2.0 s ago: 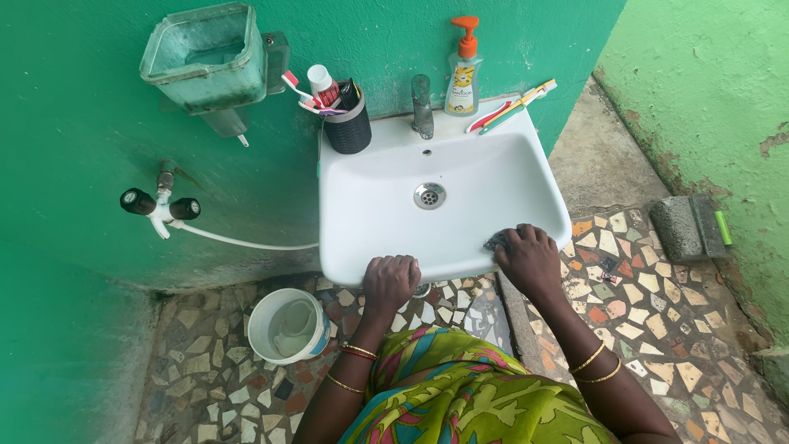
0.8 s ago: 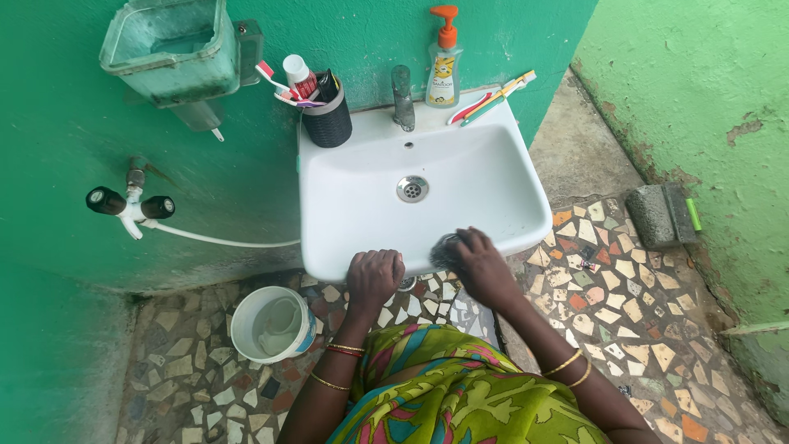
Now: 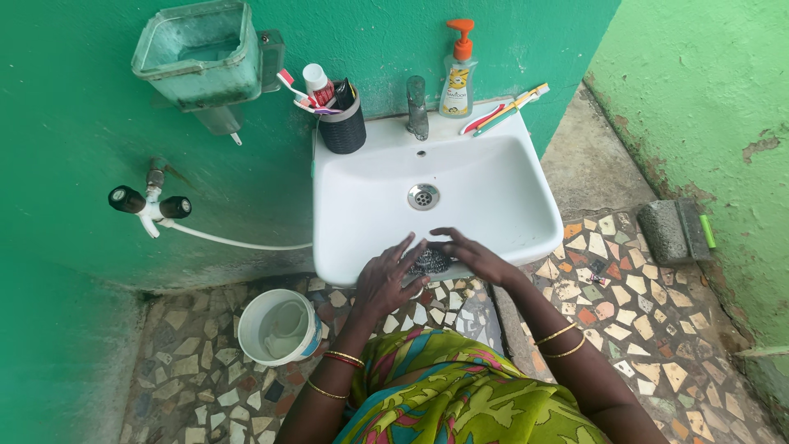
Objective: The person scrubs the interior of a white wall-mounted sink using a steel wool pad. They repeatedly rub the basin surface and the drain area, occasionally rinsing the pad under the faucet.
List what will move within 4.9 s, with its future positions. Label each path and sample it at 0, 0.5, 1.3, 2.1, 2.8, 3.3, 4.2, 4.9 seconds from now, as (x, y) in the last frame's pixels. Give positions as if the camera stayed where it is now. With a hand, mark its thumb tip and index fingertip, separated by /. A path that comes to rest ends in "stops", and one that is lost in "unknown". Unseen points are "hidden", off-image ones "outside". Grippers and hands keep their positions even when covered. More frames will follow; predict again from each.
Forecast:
steel wool pad: (429, 260) (369, 264) (390, 254) (427, 233) (423, 232) (442, 238) (450, 265) (474, 247)
left hand: (429, 277)/(420, 238) (371, 277)/(370, 253) (394, 259)/(385, 251) (423, 244)/(419, 228) (420, 247)/(418, 229) (435, 247)/(430, 232) (383, 244)/(385, 237) (380, 248)/(375, 244)
right hand: (442, 249)/(435, 236) (452, 234)/(461, 235) (454, 234)/(461, 236) (460, 233)/(462, 220) (459, 231)/(462, 220) (451, 234)/(457, 218) (447, 282)/(450, 257) (463, 249)/(480, 242)

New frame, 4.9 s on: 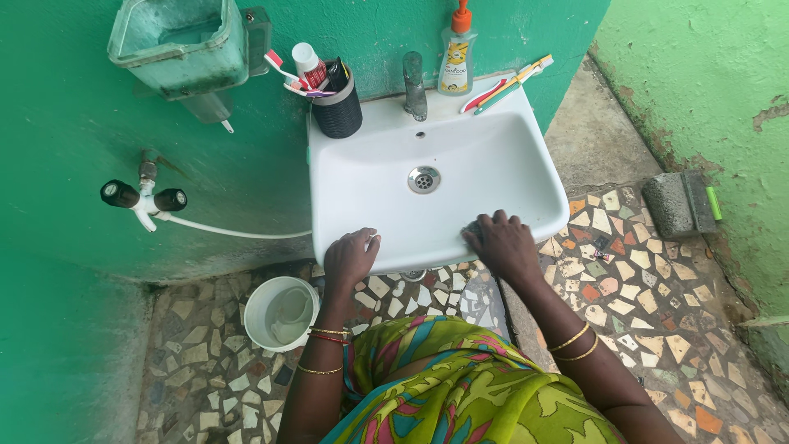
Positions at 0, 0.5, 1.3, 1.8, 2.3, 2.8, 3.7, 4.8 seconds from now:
steel wool pad: (473, 233) (468, 233) (372, 252) (373, 250) (345, 223) (392, 238) (408, 248) (429, 239)
left hand: (377, 238)/(373, 234) (377, 237)/(372, 237) (372, 241)/(361, 239) (380, 238)/(371, 240) (386, 222)/(375, 209) (400, 232)/(386, 226) (406, 278)/(387, 241) (407, 279)/(386, 247)
right hand: (461, 236)/(479, 228) (453, 237)/(470, 227) (452, 226)/(460, 222) (453, 225)/(462, 222) (456, 222)/(465, 221) (458, 218)/(467, 222) (410, 253)/(426, 240) (441, 239)/(440, 231)

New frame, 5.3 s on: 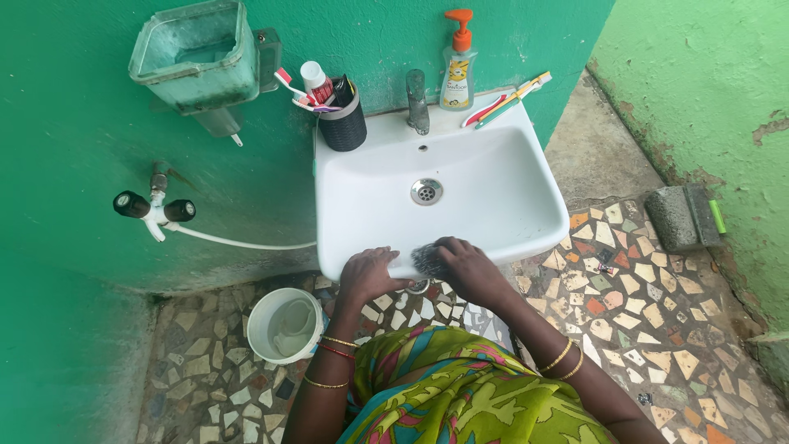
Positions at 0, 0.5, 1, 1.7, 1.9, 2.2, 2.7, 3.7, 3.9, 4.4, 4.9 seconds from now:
steel wool pad: (428, 260) (451, 256) (448, 258) (526, 135) (530, 148) (545, 194) (426, 229) (424, 250) (433, 243) (431, 238) (385, 249)
left hand: (413, 286)/(394, 255) (414, 285)/(394, 253) (415, 284)/(395, 252) (413, 287)/(393, 256) (413, 287)/(394, 255) (412, 289)/(393, 257) (412, 288)/(394, 257) (424, 256)/(421, 233) (431, 250)/(434, 237) (422, 251)/(426, 229) (389, 257)/(381, 245)
right hand: (438, 277)/(438, 255) (466, 280)/(459, 268) (463, 287)/(457, 269) (527, 154)/(527, 133) (531, 166)/(532, 148) (544, 211)/(542, 191) (443, 235)/(426, 213) (437, 233)/(429, 225) (445, 231)/(441, 220) (444, 233)/(441, 225) (436, 233)/(439, 229)

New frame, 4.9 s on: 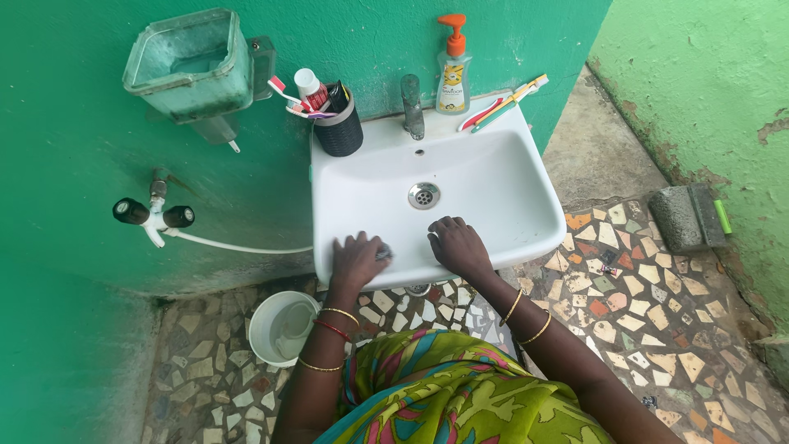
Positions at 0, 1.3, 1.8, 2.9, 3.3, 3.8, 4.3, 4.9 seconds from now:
steel wool pad: (381, 253) (439, 242) (451, 224) (454, 218) (435, 234) (425, 238) (360, 226) (409, 240)
left hand: (385, 261)/(378, 249) (379, 255)/(376, 251) (381, 255)/(377, 253) (381, 253)/(376, 252) (380, 254)/(377, 253) (423, 238)/(415, 218) (407, 244)/(391, 220) (420, 255)/(409, 226)
right hand: (431, 237)/(435, 232) (442, 250)/(451, 233) (463, 232)/(453, 224) (436, 246)/(443, 223) (427, 258)/(431, 244) (425, 255)/(425, 246) (440, 234)/(451, 244) (438, 234)/(450, 245)

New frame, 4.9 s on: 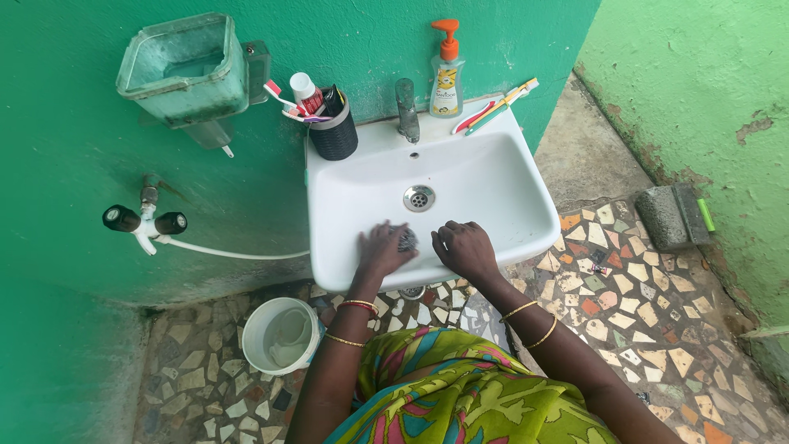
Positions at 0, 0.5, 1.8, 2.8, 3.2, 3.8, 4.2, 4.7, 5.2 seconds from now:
steel wool pad: (404, 241) (402, 243) (380, 234) (399, 239) (404, 245) (374, 231) (422, 250) (424, 256) (455, 244)
left hand: (416, 255)/(405, 227) (416, 250)/(404, 227) (403, 244)/(385, 222) (410, 245)/(396, 231) (411, 243)/(393, 235) (395, 239)/(376, 220) (396, 236)/(395, 220) (395, 251)/(383, 241) (395, 246)/(387, 243)
right hand: (435, 234)/(446, 245) (435, 233)/(446, 244) (435, 240)/(442, 234) (435, 238)/(443, 233) (434, 239)/(443, 233) (432, 240)/(440, 231) (426, 257)/(428, 239) (431, 259)/(437, 248) (446, 254)/(459, 240)

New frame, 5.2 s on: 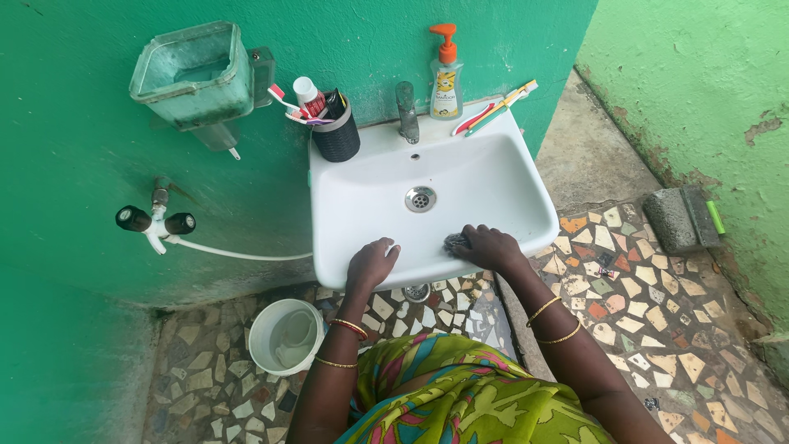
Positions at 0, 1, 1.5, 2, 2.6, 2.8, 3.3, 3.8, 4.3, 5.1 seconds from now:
steel wool pad: (457, 244) (453, 244) (451, 242) (436, 250) (411, 259) (466, 237) (467, 242) (463, 240) (435, 245) (430, 232)
left hand: (398, 247)/(390, 244) (398, 249)/(391, 246) (398, 248)/(391, 246) (399, 248)/(392, 246) (398, 247)/(393, 248) (396, 245)/(392, 246) (401, 279)/(390, 271) (404, 278)/(392, 270) (394, 242)/(384, 249) (389, 238)/(387, 238)
right hand: (448, 254)/(461, 241) (444, 253)/(457, 245) (442, 253)/(453, 246) (432, 257)/(448, 252) (423, 264)/(434, 254) (456, 247)/(470, 239) (461, 248)/(479, 250) (456, 250)/(475, 247) (431, 255)/(443, 243) (434, 248)/(432, 227)

